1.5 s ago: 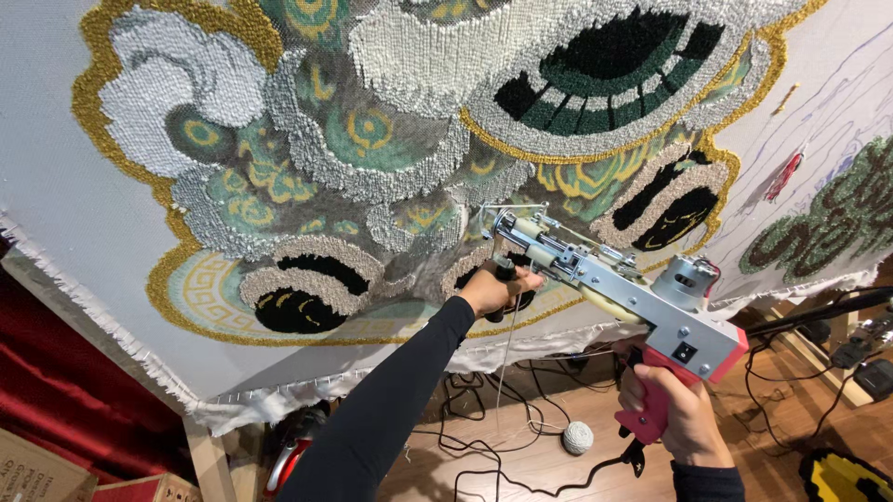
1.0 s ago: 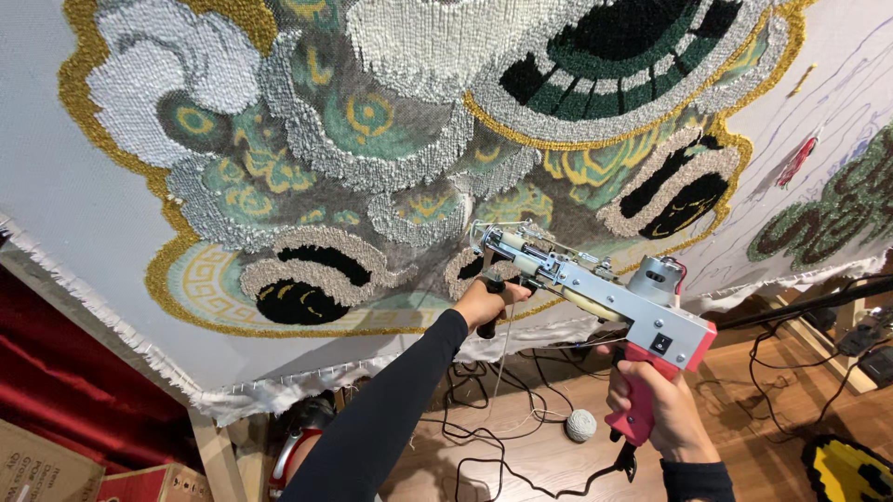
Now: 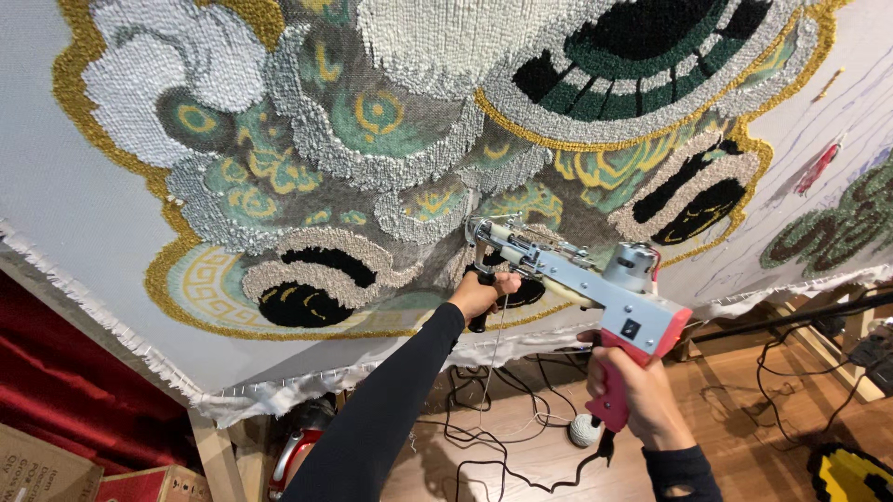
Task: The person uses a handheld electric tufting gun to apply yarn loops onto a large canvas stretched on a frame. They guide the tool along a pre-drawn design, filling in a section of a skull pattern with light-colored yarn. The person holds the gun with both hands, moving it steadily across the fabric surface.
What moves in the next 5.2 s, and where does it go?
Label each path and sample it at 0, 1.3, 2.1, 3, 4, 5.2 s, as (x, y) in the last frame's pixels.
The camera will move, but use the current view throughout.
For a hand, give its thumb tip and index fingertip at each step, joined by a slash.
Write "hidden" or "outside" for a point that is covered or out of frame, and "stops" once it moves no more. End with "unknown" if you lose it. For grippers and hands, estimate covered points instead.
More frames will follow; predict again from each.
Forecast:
pink and silver tufting gun: (597, 290) (566, 281) (582, 276) (628, 316) (586, 294) (576, 276)
left hand: (515, 282)/(514, 283) (495, 249)/(496, 249) (503, 246)/(499, 232) (534, 293)/(538, 295) (509, 276)/(509, 283) (500, 247)/(505, 247)
right hand: (599, 350)/(586, 342) (555, 334)/(552, 332) (571, 339)/(561, 322) (637, 389)/(612, 371) (585, 353)/(582, 358) (566, 333)/(560, 331)

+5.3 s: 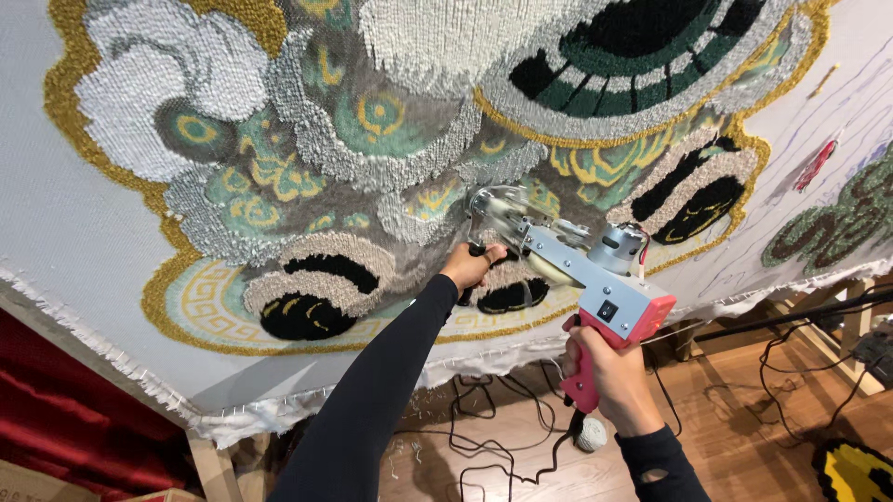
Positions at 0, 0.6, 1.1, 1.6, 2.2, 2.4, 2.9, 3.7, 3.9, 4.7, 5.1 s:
pink and silver tufting gun: (580, 275) (596, 272) (641, 291) (647, 327) (463, 397) (446, 409) (434, 398) (475, 392) (499, 395) (612, 356) (635, 343)
left hand: (500, 250)/(503, 252) (509, 250)/(512, 244) (546, 273)/(543, 267) (525, 300)/(529, 300) (386, 418)/(380, 407) (371, 428)/(365, 420) (381, 424)/(376, 420) (422, 416)/(419, 412) (433, 412)/(426, 407) (507, 349)/(499, 356) (529, 326)/(522, 337)
right hand: (576, 331)/(570, 329) (592, 335)/(580, 321) (647, 364)/(638, 350) (665, 400)/(636, 382) (497, 281)/(495, 278) (469, 268)/(473, 265) (480, 259)/(483, 262) (516, 425)/(526, 425) (536, 431)/(545, 432) (646, 393)/(637, 403) (653, 393)/(637, 395)

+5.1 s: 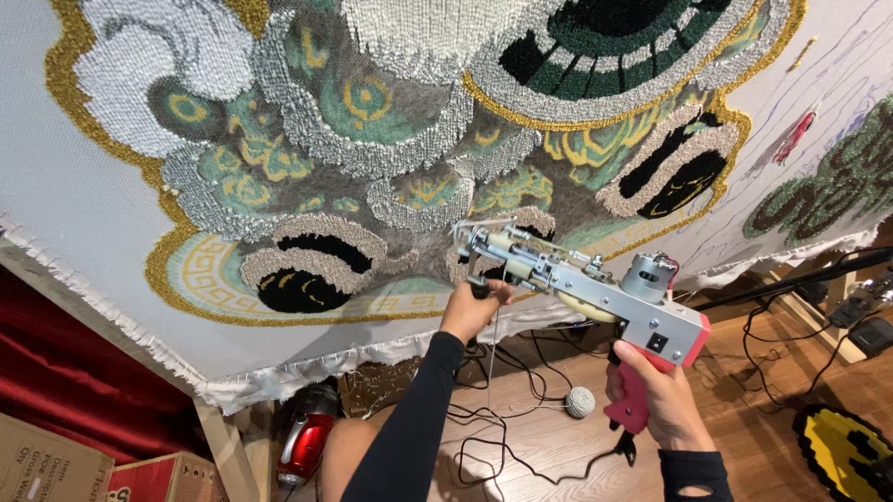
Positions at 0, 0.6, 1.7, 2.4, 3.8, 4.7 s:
pink and silver tufting gun: (608, 303) (607, 289) (555, 264) (551, 251) (621, 257) (599, 289)
left hand: (511, 289)/(505, 300) (516, 275)/(509, 285) (489, 240)/(487, 246) (481, 223)/(479, 228) (523, 239)/(528, 238) (509, 271)/(513, 276)
right hand: (620, 347)/(607, 350) (613, 335)/(607, 338) (546, 300)/(552, 308) (537, 289)/(541, 302) (624, 308)/(619, 310) (601, 336)/(592, 337)

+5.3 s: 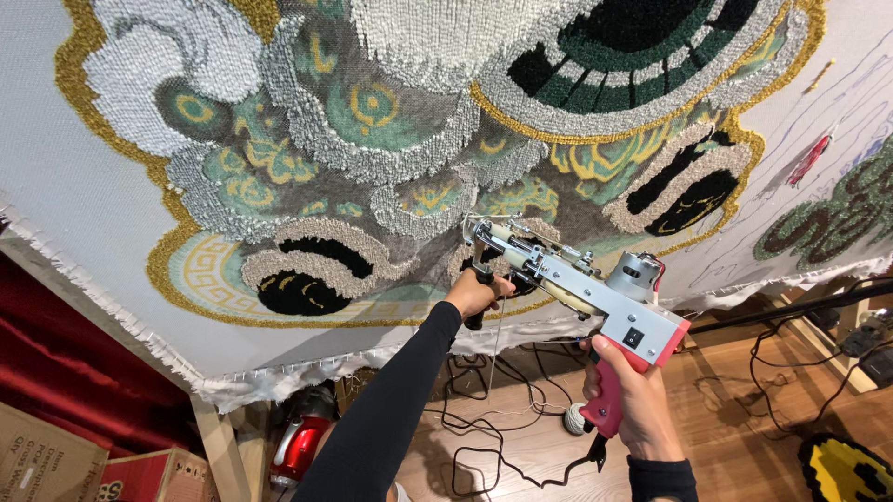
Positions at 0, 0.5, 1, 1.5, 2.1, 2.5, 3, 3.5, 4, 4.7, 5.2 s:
pink and silver tufting gun: (597, 297) (575, 282) (516, 282) (519, 283) (527, 272) (534, 265) (570, 267) (642, 286) (643, 301) (612, 288) (584, 277)
left hand: (510, 286)/(510, 290) (502, 266)/(502, 271) (475, 256)/(476, 263) (471, 249)/(471, 251) (474, 239)/(475, 238) (478, 227)/(478, 234) (498, 235)/(496, 230) (538, 250)/(538, 263) (536, 280)/(537, 277) (508, 285)/(508, 292) (509, 261)/(503, 269)
right hand: (598, 341)/(592, 344) (566, 323)/(568, 329) (500, 320)/(515, 312) (497, 319)/(507, 322) (502, 311)/(509, 321) (512, 305)/(516, 315) (552, 312)/(555, 319) (642, 343)/(634, 342) (644, 358)/(625, 353) (616, 338)/(604, 338) (577, 323)/(578, 326)

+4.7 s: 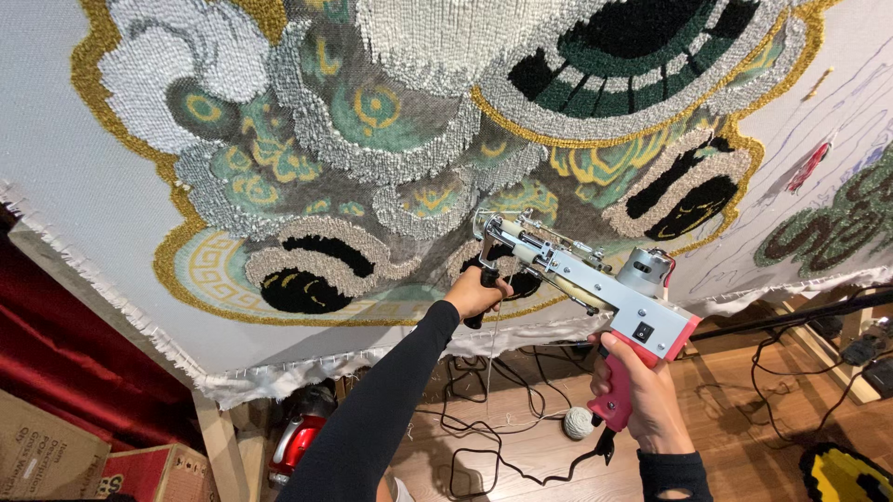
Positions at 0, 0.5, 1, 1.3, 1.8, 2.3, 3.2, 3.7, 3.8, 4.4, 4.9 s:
pink and silver tufting gun: (606, 291) (578, 281) (553, 270) (558, 267) (566, 263) (629, 266) (612, 278) (599, 270) (587, 269) (573, 263) (580, 257)
left hand: (504, 288)/(505, 295) (506, 264)/(501, 273) (487, 244)/(488, 247) (491, 237)/(488, 247) (496, 230)/(493, 236) (533, 248)/(537, 250) (524, 277)/(515, 283) (520, 261)/(512, 267) (515, 257)/(510, 259) (499, 239)/(503, 244) (501, 233)/(505, 230)
right hand: (607, 340)/(596, 340) (570, 325)/(571, 328) (535, 312)/(540, 322) (539, 307)/(546, 317) (548, 307)/(554, 317) (629, 317)/(623, 317) (613, 328)/(599, 327) (593, 316)/(590, 317) (579, 315)/(578, 314) (566, 309)/(565, 312) (570, 303)/(570, 306)

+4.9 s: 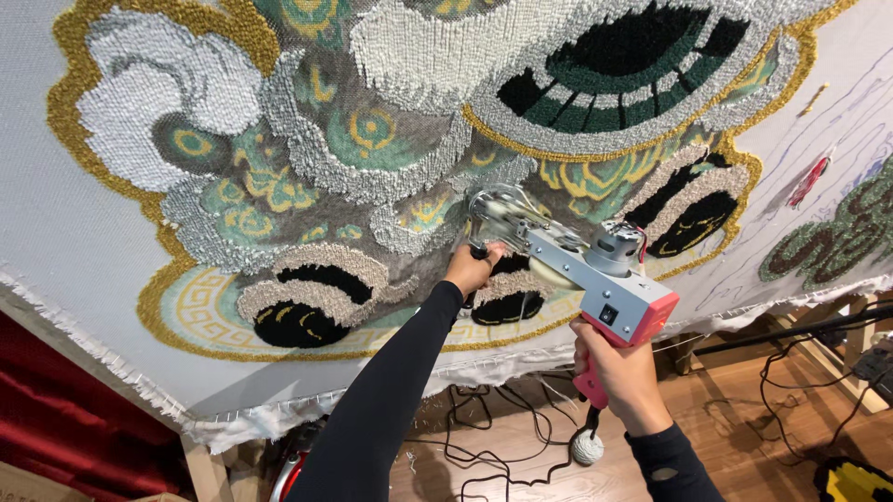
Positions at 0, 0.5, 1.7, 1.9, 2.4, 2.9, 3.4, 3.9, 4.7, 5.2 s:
pink and silver tufting gun: (583, 275) (633, 283) (624, 289) (598, 290) (560, 290) (565, 283) (572, 283) (629, 286) (675, 295) (650, 300)
left hand: (500, 251)/(504, 248) (530, 264)/(530, 259) (531, 286)/(529, 292) (521, 276)/(521, 282) (488, 259)/(487, 263) (487, 253)/(485, 255) (493, 251)/(493, 256) (527, 268)/(528, 260) (556, 287)/(550, 290) (525, 308)/(533, 307)
right hand: (577, 327)/(577, 329) (636, 343)/(620, 337) (629, 344)/(621, 345) (597, 344)/(594, 341) (547, 340)/(553, 348) (549, 336)/(551, 337) (556, 336)/(557, 337) (633, 345)/(628, 346) (680, 362)/(666, 355) (663, 363)/(652, 359)

